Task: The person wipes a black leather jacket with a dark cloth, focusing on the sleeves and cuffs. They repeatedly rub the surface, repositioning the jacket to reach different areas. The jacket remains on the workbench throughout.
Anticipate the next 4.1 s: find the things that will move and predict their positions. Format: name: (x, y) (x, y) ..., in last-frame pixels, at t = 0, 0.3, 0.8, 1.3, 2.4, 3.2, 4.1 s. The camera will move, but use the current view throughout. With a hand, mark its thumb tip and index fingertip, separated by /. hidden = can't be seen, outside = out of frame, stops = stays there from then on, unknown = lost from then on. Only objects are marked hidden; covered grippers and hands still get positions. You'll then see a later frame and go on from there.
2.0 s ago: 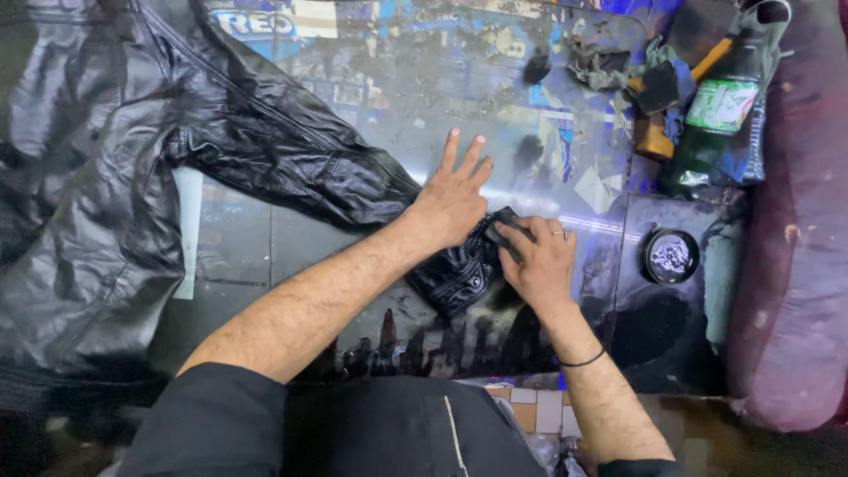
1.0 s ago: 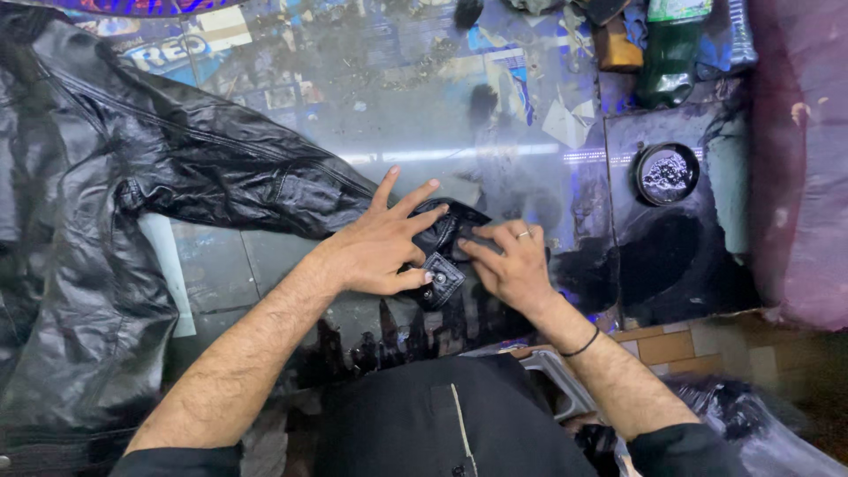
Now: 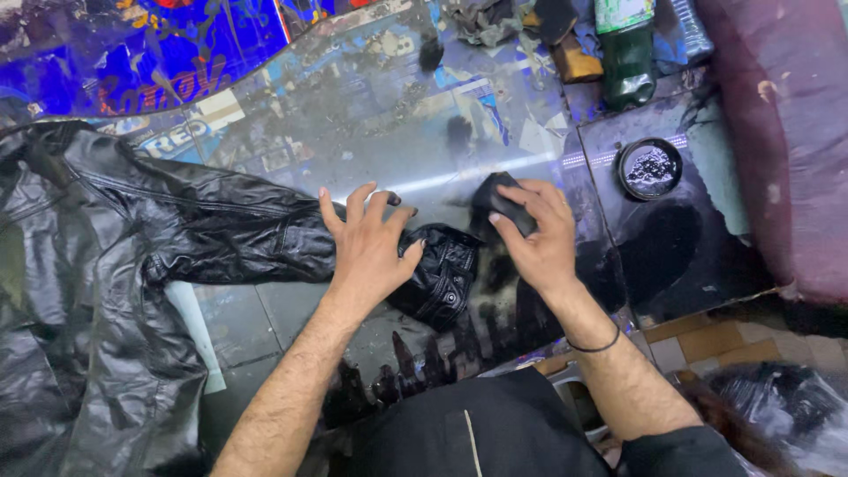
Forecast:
dark folded cloth pad: (504, 204) (457, 214) (477, 187) (499, 219) (416, 274) (453, 255) (543, 190)
left hand: (421, 249)/(411, 219) (417, 261)/(393, 220) (436, 311)/(419, 286) (468, 305)/(441, 277) (455, 374)/(425, 333) (456, 379)/(435, 339) (457, 374)/(440, 335)
right hand: (496, 221)/(504, 195) (463, 227)/(453, 205) (468, 208)/(467, 184) (497, 233)/(503, 204) (441, 293)/(414, 280) (461, 279)/(448, 254) (551, 203)/(559, 180)

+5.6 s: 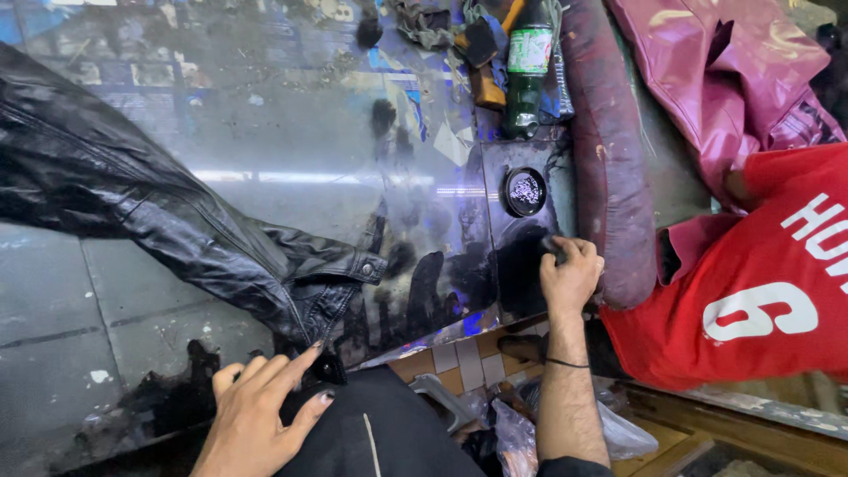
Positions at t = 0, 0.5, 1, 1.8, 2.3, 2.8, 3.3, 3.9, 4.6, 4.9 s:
black leather jacket: (86, 179) outside outside outside outside outside outside outside outside outside
dark folded cloth pad: (556, 249) (460, 260) (318, 295) (317, 288) (311, 295) (342, 323) (316, 296) (358, 326) (367, 339) (335, 326)
left hand: (324, 402)/(317, 343) (340, 403)/(331, 344) (340, 415)/(331, 352) (339, 419)/(334, 354) (339, 419)/(333, 355) (335, 419)/(329, 355) (334, 420)/(330, 352) (333, 421)/(330, 360) (315, 416)/(319, 365) (315, 420)/(319, 370)
right hand: (540, 255)/(544, 241) (458, 280)/(466, 255) (345, 316)/(322, 294) (336, 304)/(319, 283) (335, 315)/(317, 294) (364, 337)/(350, 314) (334, 315)/(321, 294) (365, 348)/(358, 324) (366, 351)/(376, 323) (334, 326)/(346, 307)

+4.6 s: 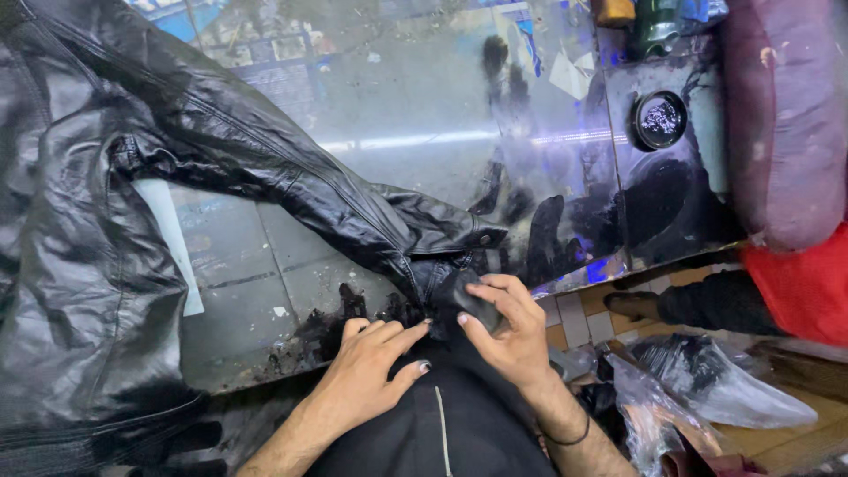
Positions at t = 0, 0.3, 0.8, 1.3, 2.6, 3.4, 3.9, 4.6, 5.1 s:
black leather jacket: (103, 159) (88, 159) (79, 163) (94, 156) (75, 172) (96, 150) (133, 157) (70, 162) (45, 160)
dark folded cloth pad: (470, 301) (439, 287) (454, 301) (488, 300) (521, 268) (509, 241) (496, 216) (452, 167) (459, 234)
left hand: (424, 369)/(425, 323) (425, 373)/(426, 328) (424, 375)/(430, 326) (416, 363)/(418, 331) (397, 261)/(442, 250) (425, 249)/(426, 249) (366, 240)/(383, 218) (341, 233)/(363, 204) (329, 234)/(353, 200)
right hand: (470, 312)/(479, 285) (437, 287)/(449, 268) (447, 303)/(452, 283) (483, 314)/(489, 289) (508, 293)/(546, 272) (508, 259)/(530, 233) (481, 235)/(505, 205) (445, 194)/(449, 154) (482, 251)/(456, 243)

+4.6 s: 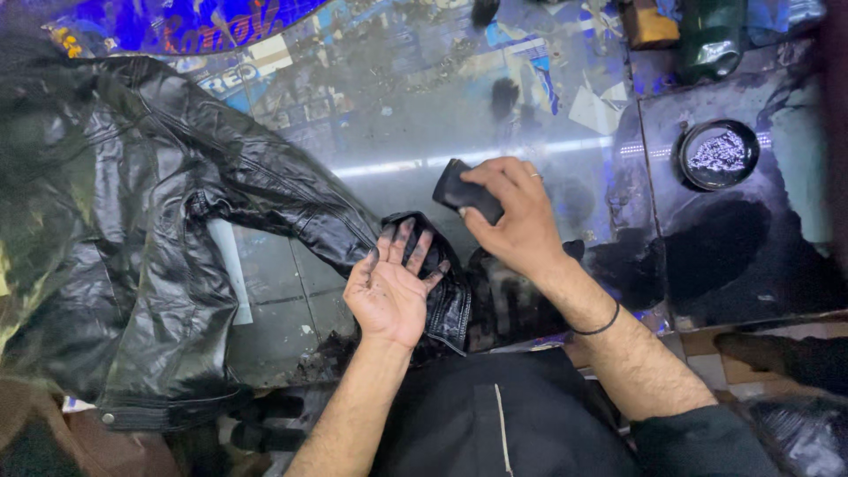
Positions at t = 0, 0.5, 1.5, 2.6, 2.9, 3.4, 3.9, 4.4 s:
black leather jacket: (175, 204) (164, 203) (165, 211) (228, 195) (269, 189) (279, 175) (284, 172) (246, 178)
dark folded cloth pad: (466, 191) (475, 254) (479, 297) (540, 333) (538, 338) (528, 340) (536, 354) (512, 361)
left hand: (370, 252)/(396, 225) (361, 253)/(389, 221) (362, 251)/(384, 227) (461, 330)/(473, 301) (446, 320)/(454, 278) (453, 320)/(465, 274) (465, 338)/(483, 300) (463, 342)/(475, 301)
right hand: (462, 216)/(462, 179) (500, 271)/(470, 263) (497, 325)/(482, 315) (546, 349)/(564, 318) (535, 348)/(557, 325) (525, 353)/(553, 332) (521, 366)/(547, 346) (497, 371)/(523, 349)

